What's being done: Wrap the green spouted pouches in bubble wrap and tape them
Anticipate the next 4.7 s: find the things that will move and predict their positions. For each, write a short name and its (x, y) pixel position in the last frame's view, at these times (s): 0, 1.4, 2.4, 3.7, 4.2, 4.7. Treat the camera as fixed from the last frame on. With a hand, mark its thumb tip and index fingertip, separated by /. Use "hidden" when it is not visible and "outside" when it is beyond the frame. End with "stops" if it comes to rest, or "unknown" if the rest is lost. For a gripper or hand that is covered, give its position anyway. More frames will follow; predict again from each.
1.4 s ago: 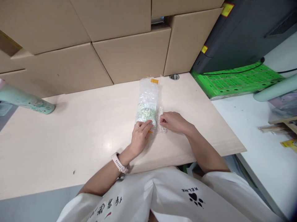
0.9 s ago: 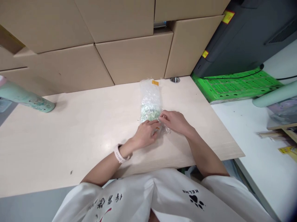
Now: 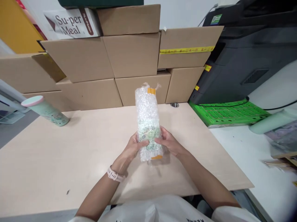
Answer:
green spouted pouches: (149, 137) (146, 155) (148, 136) (150, 139) (155, 134) (146, 138)
clear bubble wrap sheet: (148, 123) (147, 156) (149, 139) (151, 141) (156, 124) (153, 123)
left hand: (150, 142)/(148, 132) (131, 129)/(147, 132) (149, 139)/(138, 125) (143, 141)/(143, 136) (142, 136)/(153, 136) (143, 139)/(134, 127)
right hand: (154, 139)/(153, 124) (154, 155)/(146, 144) (149, 144)/(147, 130) (158, 134)/(160, 138) (153, 144)/(148, 133) (156, 138)/(156, 128)

